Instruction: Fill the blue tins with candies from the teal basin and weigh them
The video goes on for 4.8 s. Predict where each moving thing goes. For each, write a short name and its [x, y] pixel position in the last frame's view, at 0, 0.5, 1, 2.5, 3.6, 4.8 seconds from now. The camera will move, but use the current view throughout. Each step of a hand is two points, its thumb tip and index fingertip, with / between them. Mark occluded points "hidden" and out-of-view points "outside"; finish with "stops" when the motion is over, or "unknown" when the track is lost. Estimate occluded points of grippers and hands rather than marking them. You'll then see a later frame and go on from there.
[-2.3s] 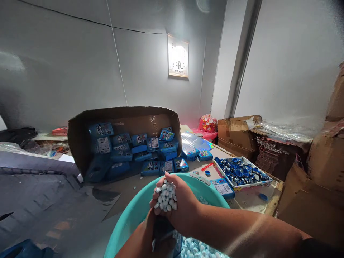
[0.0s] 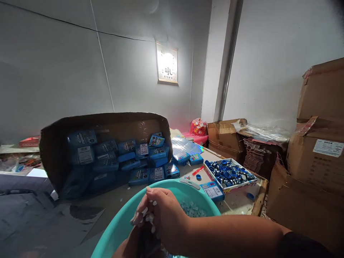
blue candy tin: [150, 242] [145, 241] hidden [123, 227] [125, 232] [111, 232]
left hand: [157, 214]/[160, 211] [172, 205]/[173, 199] unknown
right hand: [147, 186]/[141, 210] [134, 205]/[132, 235] [124, 234]/[119, 255] [141, 216]/[144, 220] [138, 218]/[134, 227] [113, 224]/[109, 219]

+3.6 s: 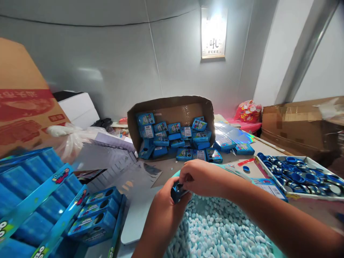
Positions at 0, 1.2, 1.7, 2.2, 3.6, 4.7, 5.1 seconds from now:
blue candy tin: [179, 191] [170, 187] [141, 183] [139, 203] [139, 205] [154, 195] [154, 195]
left hand: [189, 191]/[186, 182] [183, 183]/[178, 175] [143, 181]/[130, 168] [141, 199]/[137, 183] [123, 190]/[125, 186] [151, 211]/[164, 198] [154, 212]/[164, 205]
right hand: [189, 185]/[186, 191] [172, 183]/[169, 178] [172, 171]/[172, 168] [176, 216]/[172, 201] [191, 237]/[181, 226] [192, 239]/[183, 225] [191, 237]/[183, 224]

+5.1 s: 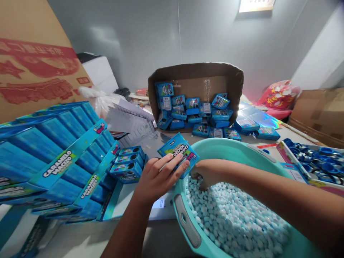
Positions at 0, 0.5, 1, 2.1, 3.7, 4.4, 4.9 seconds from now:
blue candy tin: [179, 154] [180, 155] [178, 153] hidden [170, 155] [161, 160] [161, 160]

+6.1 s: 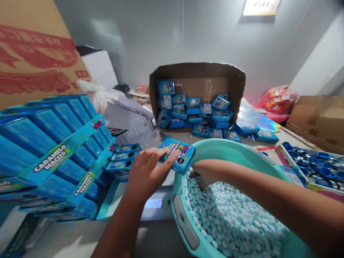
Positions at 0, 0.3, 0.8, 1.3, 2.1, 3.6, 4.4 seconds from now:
blue candy tin: [177, 154] [179, 155] [168, 153] [165, 157] [165, 157] [173, 148] [170, 149]
left hand: [167, 162]/[179, 153] [167, 161]/[173, 149] [167, 161]/[160, 153] [165, 150]/[154, 140] [155, 146]/[152, 142] [169, 163]/[183, 158] [167, 158]/[167, 146]
right hand: [205, 194]/[192, 181] [205, 190]/[191, 180] [205, 189]/[192, 180] [205, 189]/[191, 180] [203, 187]/[192, 180] [202, 185]/[193, 179] [202, 184]/[193, 179]

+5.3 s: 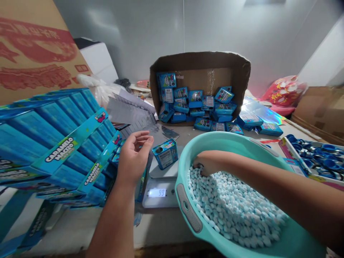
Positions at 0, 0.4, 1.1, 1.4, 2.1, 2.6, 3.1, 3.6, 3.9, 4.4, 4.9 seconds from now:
blue candy tin: [166, 154] [166, 154] [173, 142] [175, 143] [176, 144] [170, 149] [166, 154] stops
left hand: [153, 137]/[149, 133] [150, 136]/[148, 134] [170, 152]/[173, 142] [170, 152]/[176, 145] [170, 154]/[180, 149] [169, 156]/[162, 147] [163, 151]/[152, 135] [130, 132]/[124, 132] [130, 133]/[125, 133] [147, 135]/[140, 133] [149, 136]/[142, 133]
right hand: [205, 175]/[195, 170] [205, 175]/[195, 170] [205, 175]/[195, 170] [204, 175]/[195, 170] [204, 175]/[196, 170] [205, 175]/[197, 171] [206, 175]/[197, 171] [203, 170]/[199, 166] [202, 170]/[199, 166] [201, 167]/[197, 165] [203, 166]/[197, 165]

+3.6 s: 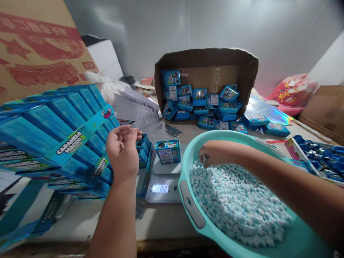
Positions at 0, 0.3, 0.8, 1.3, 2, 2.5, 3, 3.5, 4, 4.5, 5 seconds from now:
blue candy tin: [168, 152] [168, 152] [168, 152] [168, 152] [168, 152] [168, 152] [168, 151] [175, 135] [182, 145] [186, 148] [185, 145]
left hand: [135, 128]/[129, 128] [136, 129]/[130, 129] [151, 132]/[144, 130] [154, 133]/[147, 130] [155, 134]/[149, 131] [157, 134]/[150, 132] [171, 161]/[167, 144] [172, 146]/[171, 137] [174, 151]/[185, 143] [176, 152]/[189, 147] [175, 152]/[188, 148]
right hand: [206, 168]/[202, 164] [205, 168]/[202, 164] [204, 165]/[200, 163] [206, 164]/[200, 163] [206, 155]/[202, 153] [217, 112]/[223, 119] [208, 126]/[214, 133] stops

